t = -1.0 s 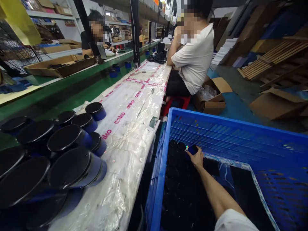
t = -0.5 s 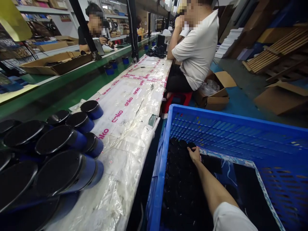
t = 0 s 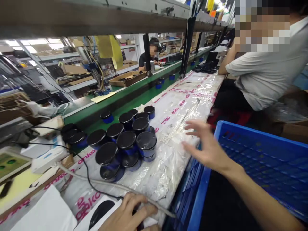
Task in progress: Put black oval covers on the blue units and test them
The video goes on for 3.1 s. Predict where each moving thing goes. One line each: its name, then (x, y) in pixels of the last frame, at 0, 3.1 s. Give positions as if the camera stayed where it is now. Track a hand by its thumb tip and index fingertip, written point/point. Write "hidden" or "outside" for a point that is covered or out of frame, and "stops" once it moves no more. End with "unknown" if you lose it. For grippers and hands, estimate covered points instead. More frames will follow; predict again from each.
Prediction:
right hand: (189, 142)/(193, 119) (246, 139)/(260, 123)

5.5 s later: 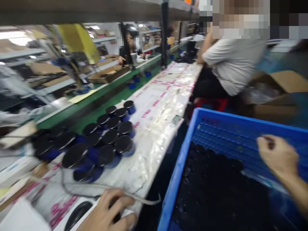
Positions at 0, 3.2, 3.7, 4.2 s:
right hand: (258, 133)/(259, 129) outside unknown

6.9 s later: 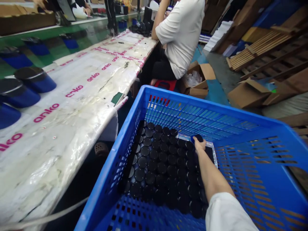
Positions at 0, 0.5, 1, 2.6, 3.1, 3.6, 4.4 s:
blue unit with black top: (37, 80) (37, 80) (37, 80) (37, 80) (37, 80) (37, 80) (47, 88)
right hand: (194, 139)/(197, 139) (188, 132)/(190, 132) (30, 135)/outside (187, 136)/(190, 135) unknown

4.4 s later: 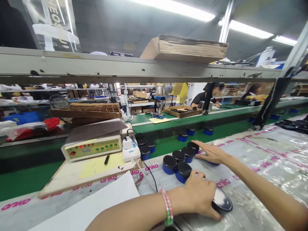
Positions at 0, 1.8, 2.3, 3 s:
blue unit with black top: (182, 137) (179, 134) (202, 159) (204, 164)
blue unit with black top: (144, 153) (143, 145) (142, 139) hidden
left hand: (227, 228)/(216, 191) (149, 138)/(146, 134) (152, 142)/(151, 137) (154, 142)/(153, 135)
right hand: (196, 154)/(192, 141) (178, 134)/(179, 131) (199, 160)/(201, 155) (198, 132)/(200, 130)

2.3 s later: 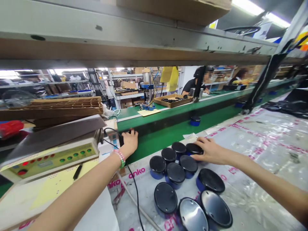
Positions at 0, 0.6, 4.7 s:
black charging cable: (136, 189) (136, 189) (130, 180)
right hand: (191, 156)/(193, 149) (189, 122)/(191, 119) (125, 190)/(132, 182)

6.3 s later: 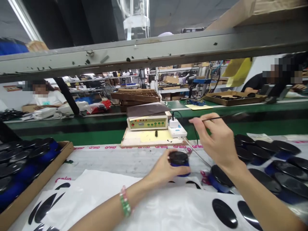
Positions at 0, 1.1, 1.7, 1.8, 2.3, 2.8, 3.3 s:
blue unit with black top: (179, 163) (139, 158) (146, 170) (145, 171) (148, 169) (149, 167) (150, 167)
black charging cable: (196, 133) (179, 146) (175, 152) (174, 153) (178, 154) stops
left hand: (191, 169)/(180, 151) (134, 150)/(138, 150) (136, 153)/(147, 156) (138, 156)/(147, 156) (151, 171)/(144, 152) (143, 172)/(152, 169) (144, 172)/(149, 165)
right hand: (193, 121)/(188, 121) (155, 170)/(158, 163) (155, 163)/(157, 176) (155, 163)/(158, 177) (155, 164)/(154, 173) (154, 170)/(153, 173) (152, 169)/(152, 174)

